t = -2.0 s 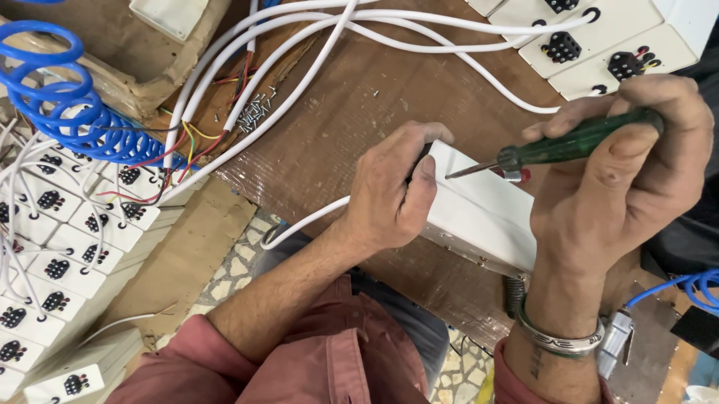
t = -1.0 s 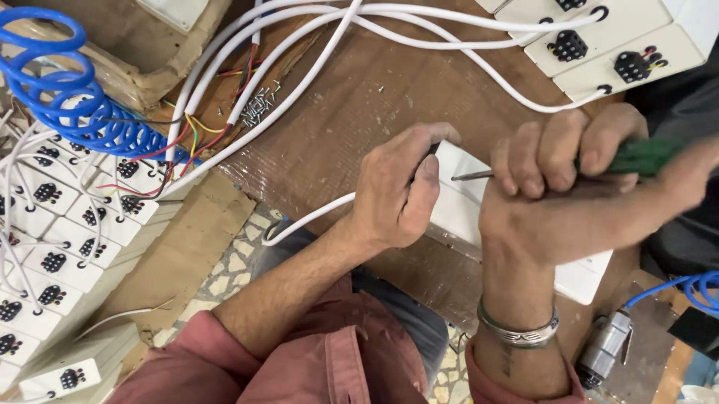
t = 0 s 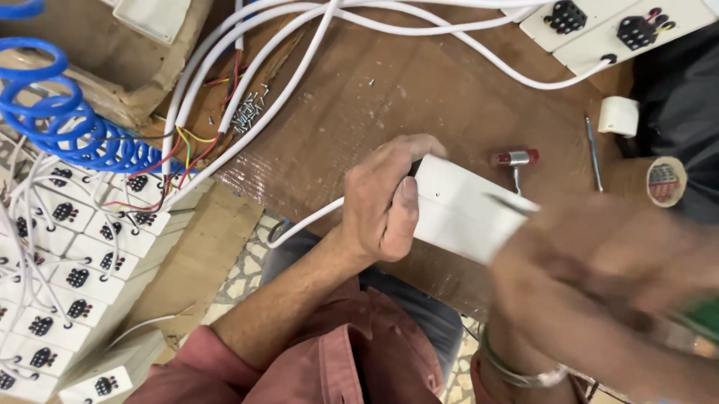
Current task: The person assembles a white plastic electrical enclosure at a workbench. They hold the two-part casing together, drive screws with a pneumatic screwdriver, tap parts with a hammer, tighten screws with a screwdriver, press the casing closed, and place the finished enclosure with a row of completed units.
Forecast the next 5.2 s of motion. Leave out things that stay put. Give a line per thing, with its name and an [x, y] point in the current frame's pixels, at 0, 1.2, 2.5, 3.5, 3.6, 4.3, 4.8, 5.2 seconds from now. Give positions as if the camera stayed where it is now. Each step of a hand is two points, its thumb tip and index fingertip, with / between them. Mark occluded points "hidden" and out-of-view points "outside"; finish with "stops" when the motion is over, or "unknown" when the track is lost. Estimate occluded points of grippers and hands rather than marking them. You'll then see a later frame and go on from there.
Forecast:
white plastic enclosure with cable: [489, 224] [514, 228] [480, 235] [499, 239] [525, 248] [498, 258] stops
green-handled screwdriver: [629, 275] [567, 204] [687, 356] stops
small silver screw: hidden hidden hidden [634, 272] [644, 258] [443, 202] [438, 199] [447, 199]
left hand: [418, 182]/[442, 154] [428, 176]/[449, 146] [425, 235]/[433, 157] [439, 242]/[448, 160] [453, 263]/[467, 171] [453, 267]/[445, 169] [446, 263]/[444, 170] [445, 263]/[446, 166]
right hand: [586, 281]/[588, 282] [658, 221]/[521, 213] [590, 313]/[595, 303] [648, 285]/[652, 279] [660, 279]/[670, 265] [451, 220]/[444, 207] [447, 218]/[446, 204] [451, 230]/[448, 197]

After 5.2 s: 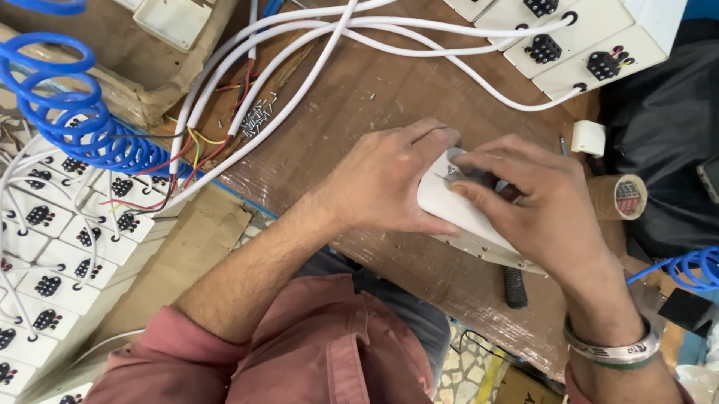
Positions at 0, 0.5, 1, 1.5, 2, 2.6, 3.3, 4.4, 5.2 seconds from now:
white plastic enclosure with cable: [500, 219] [497, 219] [499, 221] [515, 216] [494, 216] [518, 221] [490, 210] [492, 208] [497, 213]
silver pneumatic screwdriver: [601, 340] [601, 340] [601, 340] [601, 340] [609, 338] outside [648, 57] [643, 62] [668, 63]
small silver screw: [452, 172] [447, 172] [446, 173] [444, 167] [442, 160] [442, 160] [441, 152] [439, 154] [443, 159]
left hand: [449, 229]/[453, 138] [448, 231]/[448, 139] [450, 230]/[454, 145] [461, 217]/[477, 146] [449, 223]/[461, 144] [457, 227]/[468, 146] [439, 180]/[439, 147] [431, 167]/[438, 151] [424, 161]/[436, 149]
right hand: [458, 192]/[456, 161] [455, 181]/[456, 166] [456, 183]/[455, 169] [472, 177]/[478, 174] [602, 349]/[646, 367] outside [695, 68]/outside [513, 91]/[588, 8] [485, 100]/[573, 3]

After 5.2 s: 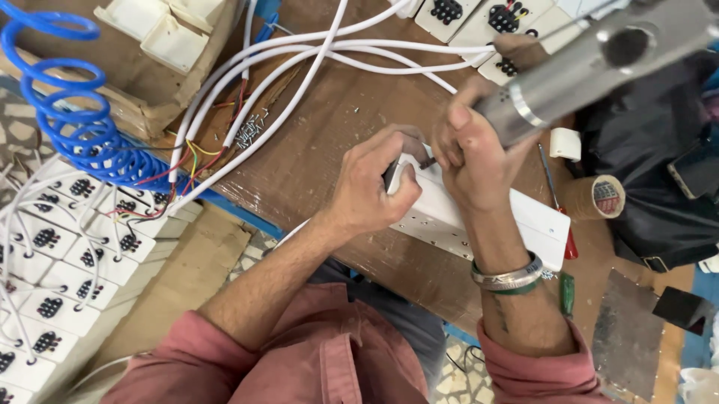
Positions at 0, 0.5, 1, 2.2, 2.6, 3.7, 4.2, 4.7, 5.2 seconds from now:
white plastic enclosure with cable: [474, 213] [489, 215] [490, 272] [448, 237] [481, 221] [469, 215] [438, 218] [444, 212] [468, 226]
silver pneumatic screwdriver: [579, 76] outside [626, 368] [608, 378] stops
small hammer with red tips and black grip: [531, 232] [531, 232] [531, 232] [531, 232] [531, 232] [494, 250] [473, 115] [485, 94] [512, 371]
left hand: [408, 173]/[417, 162] [423, 211]/[425, 137] [409, 285]/[422, 201] [371, 253]/[386, 162] [502, 271]/[523, 181] [520, 272]/[487, 191] [499, 279]/[469, 204] [497, 269]/[480, 200] [519, 279]/[517, 202]
right hand: [450, 116]/[507, 39] outside [614, 365]/[643, 376] [463, 294]/[486, 260] [628, 281]/[570, 221] [502, 282]/[507, 290] [516, 163]/[490, 101] [547, 155]/[528, 87] [533, 386]/[496, 367]

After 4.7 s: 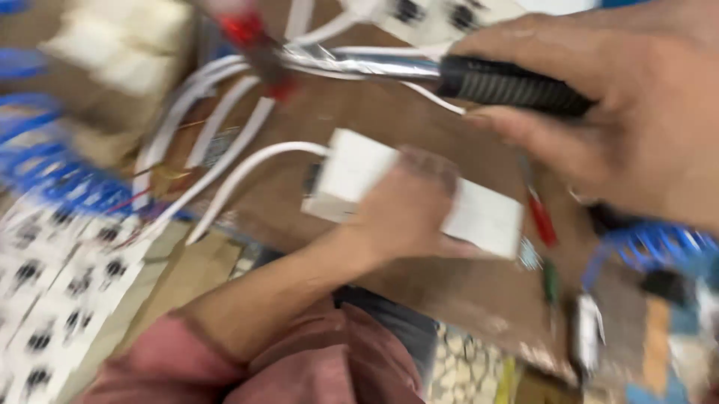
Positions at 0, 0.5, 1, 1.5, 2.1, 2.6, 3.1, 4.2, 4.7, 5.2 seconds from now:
white plastic enclosure with cable: [413, 196] [439, 209] [443, 208] [444, 206] [440, 203] [439, 207] [439, 206] [420, 197] stops
small hammer with red tips and black grip: [433, 70] [498, 351] [470, 309] [515, 254] [495, 259] stops
small silver screw: hidden hidden hidden hidden hidden hidden hidden [537, 233] [508, 230] [507, 230]
left hand: [470, 250]/[449, 182] [494, 258]/[487, 180] [500, 259]/[483, 177] [497, 254]/[485, 177] [503, 256]/[491, 188] [507, 258]/[490, 185] [509, 257]/[495, 182] [494, 255]/[479, 187] stops
right hand: [492, 126]/[463, 55] [514, 364]/[479, 348] [487, 321]/[451, 340] [522, 268]/[536, 262] [585, 228]/[530, 203] [561, 291]/[567, 279] [549, 292]/[550, 281] [536, 244]/[543, 236] [512, 244]/[513, 233] [512, 242]/[513, 231]

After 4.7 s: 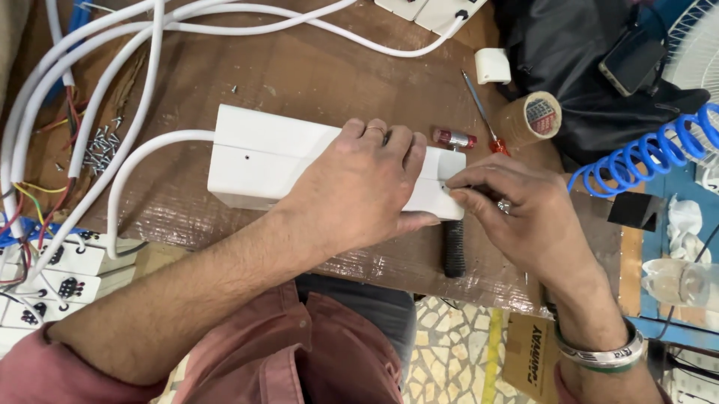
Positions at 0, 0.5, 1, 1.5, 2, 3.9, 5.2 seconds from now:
white plastic enclosure with cable: [337, 164] [340, 162] [339, 163] [344, 167] [344, 172] hidden [322, 161]
silver pneumatic screwdriver: [588, 278] [588, 278] [588, 278] [588, 278] [588, 278] [588, 278] [568, 255]
small silver screw: [445, 185] [449, 185] [447, 184] [443, 194] [440, 187] [414, 141] [409, 152]
right hand: [452, 201]/[451, 188] [453, 197]/[452, 185] [449, 197]/[449, 182] [445, 198]/[453, 181] [451, 195]/[455, 181] [415, 174]/[418, 161] [548, 256]/[588, 256]

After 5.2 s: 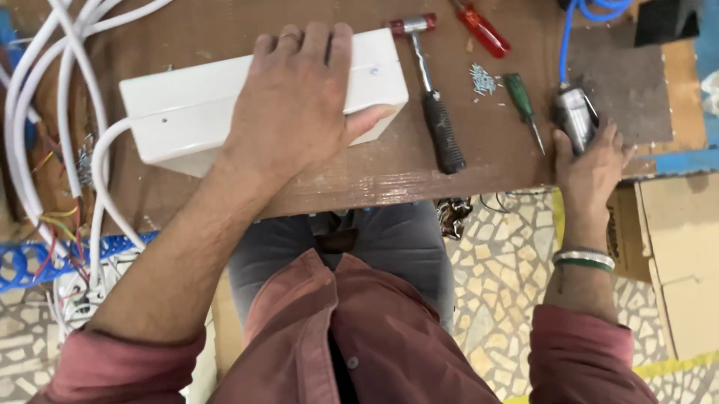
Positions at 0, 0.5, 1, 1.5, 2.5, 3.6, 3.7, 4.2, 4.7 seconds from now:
white plastic enclosure with cable: [265, 101] [242, 107] [241, 104] [239, 105] [245, 105] [248, 108] [248, 108] [250, 111] [253, 105]
silver pneumatic screwdriver: [579, 126] [535, 34] outside outside outside outside outside outside outside
left hand: [392, 101]/[332, 29] [360, 110]/[334, 35] [352, 119]/[333, 60] [353, 120]/[333, 58] [357, 115]/[332, 65] stops
right hand: [561, 136]/[604, 120] [550, 13]/outside outside/[380, 17] [320, 37]/outside [314, 37]/outside [301, 40]/outside [304, 40]/outside [305, 36]/outside [311, 34]/outside

